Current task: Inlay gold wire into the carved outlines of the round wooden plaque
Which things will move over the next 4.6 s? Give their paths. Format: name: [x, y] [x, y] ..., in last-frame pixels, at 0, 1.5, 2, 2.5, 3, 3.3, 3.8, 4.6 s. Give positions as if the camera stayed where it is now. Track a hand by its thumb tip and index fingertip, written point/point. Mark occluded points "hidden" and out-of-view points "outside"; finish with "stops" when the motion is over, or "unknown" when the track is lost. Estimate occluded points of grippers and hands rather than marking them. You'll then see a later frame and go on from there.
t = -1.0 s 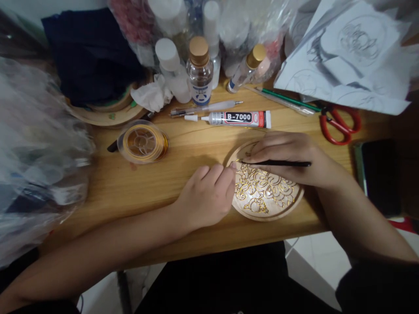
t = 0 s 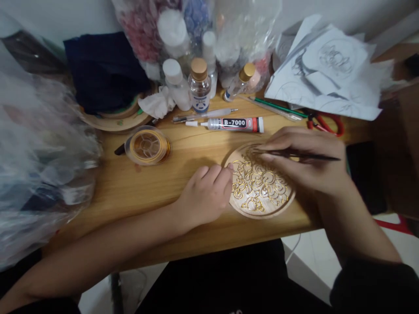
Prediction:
black tweezers: [296, 154] [266, 179] [266, 179] [268, 178] [266, 174] [266, 174] [263, 178] [261, 179]
left hand: [229, 180]/[231, 167] [232, 180]/[233, 168] [229, 178]/[232, 166] [232, 180]/[233, 167] [230, 181]/[230, 172] [227, 181]/[227, 177] stops
right hand: [260, 162]/[256, 158] [246, 174]/[245, 173] [245, 173]/[246, 173] [245, 171]/[246, 173] [244, 170]/[246, 173] [244, 169]/[244, 171] stops

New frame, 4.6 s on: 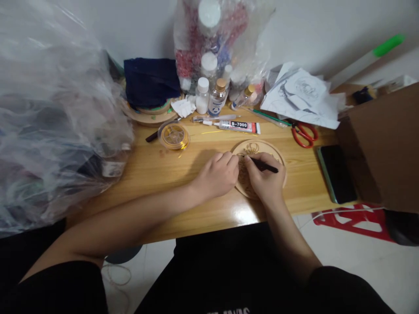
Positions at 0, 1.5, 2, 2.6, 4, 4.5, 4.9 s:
black tweezers: [261, 164] [260, 165] [267, 164] [265, 163] [264, 163] [277, 152] [270, 153]
left hand: [236, 166]/[232, 166] [236, 165]/[234, 162] [237, 165]/[235, 161] [237, 164]/[234, 163] [238, 164]/[239, 156] [235, 163]/[240, 154] [236, 162]/[241, 153]
right hand: [246, 158]/[245, 160] [246, 158]/[243, 160] [250, 156]/[248, 158] [249, 157]/[247, 158] [248, 157]/[247, 157] [257, 153]/[256, 153] [250, 157]/[251, 155]

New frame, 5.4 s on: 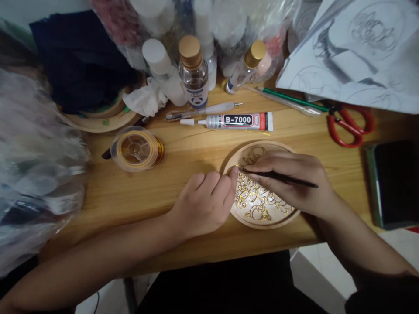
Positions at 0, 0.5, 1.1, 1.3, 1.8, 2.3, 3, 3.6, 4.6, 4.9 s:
black tweezers: [279, 177] [278, 177] [280, 177] [280, 177] [290, 172] [301, 173] [296, 197] [275, 204] [271, 187] [310, 156]
round carved wooden plaque: [263, 184] [263, 184] [263, 184] [263, 184] [263, 184] [263, 186] [262, 187] [264, 187] [266, 190] [268, 194]
left hand: [230, 184]/[238, 170] [229, 185]/[237, 170] [228, 185]/[236, 170] [228, 184]/[236, 170] [227, 186]/[237, 172] [229, 191]/[232, 182] [230, 192]/[220, 195] [235, 201]/[227, 200] [229, 186]/[232, 178] [230, 185]/[233, 178]
right hand: [252, 180]/[247, 173] [252, 180]/[247, 174] [253, 180]/[247, 176] [252, 179]/[246, 175] [255, 173]/[253, 166] [262, 175]/[261, 167] [258, 190]/[253, 183] [254, 195]/[240, 187] [248, 184]/[237, 175] [275, 154]/[272, 143]

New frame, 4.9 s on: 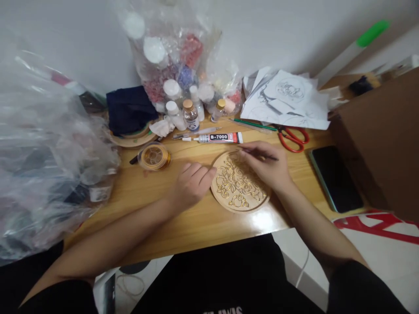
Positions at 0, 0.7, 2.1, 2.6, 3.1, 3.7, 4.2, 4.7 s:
black tweezers: [258, 153] [263, 152] [242, 168] stops
round carved wooden plaque: [240, 181] [233, 187] stops
right hand: [239, 154]/[237, 147] [243, 152]/[243, 148] [228, 171]/[221, 166] [227, 171]/[222, 166] [226, 172]/[222, 168] stops

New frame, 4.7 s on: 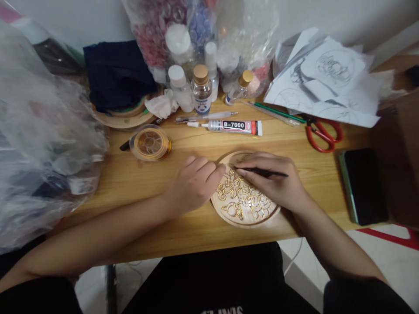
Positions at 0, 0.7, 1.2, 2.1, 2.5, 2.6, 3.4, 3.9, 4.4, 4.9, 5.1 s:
black tweezers: [260, 171] [261, 171] [261, 171] [261, 172] [260, 172] [260, 172] [275, 165] [294, 168] [305, 205] [304, 246] [279, 254]
round carved wooden plaque: [246, 189] [246, 189] [246, 189] [246, 189] [246, 189] [246, 189] [247, 191] [251, 199] [245, 212] [232, 214] [234, 203]
left hand: [222, 173]/[222, 169] [221, 173]/[223, 169] [219, 173]/[221, 170] [220, 174]/[221, 170] [218, 171]/[221, 169] [218, 171]/[221, 169] [218, 172]/[225, 162] [257, 275]/[264, 260] [230, 262]/[228, 240] [212, 222]/[200, 192] [214, 203]/[213, 172]
right hand: [240, 173]/[235, 168] [240, 172]/[235, 168] [240, 173]/[235, 169] [240, 173]/[236, 169] [240, 173]/[235, 169] [239, 174]/[235, 169] [249, 165]/[246, 160] [268, 166]/[265, 162] [280, 200]/[276, 191] [277, 238]/[271, 228] [256, 252]/[253, 245]

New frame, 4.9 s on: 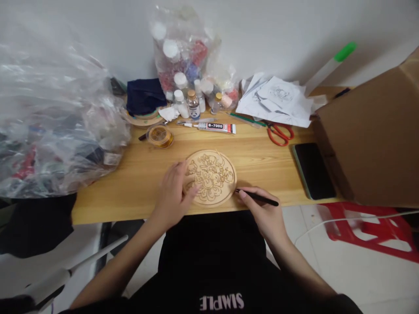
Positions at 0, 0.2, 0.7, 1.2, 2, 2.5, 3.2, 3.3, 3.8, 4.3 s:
black tweezers: [257, 197] [240, 203] [256, 180] [265, 166] [264, 167] [260, 170] [256, 172] [257, 172] [278, 168] [248, 153]
round carved wooden plaque: [209, 178] [212, 173] [215, 167] [213, 168] stops
left hand: [196, 185]/[188, 160] [199, 173]/[198, 149] [221, 176]/[225, 160] [232, 199]/[232, 173] unknown
right hand: [239, 193]/[238, 190] [224, 202]/[224, 199] [236, 182]/[234, 176] [250, 161]/[250, 157] [248, 163]/[249, 156] [242, 168]/[242, 162] [240, 171]/[238, 165] [240, 170]/[239, 165] [258, 161]/[251, 160] [234, 156]/[237, 159]

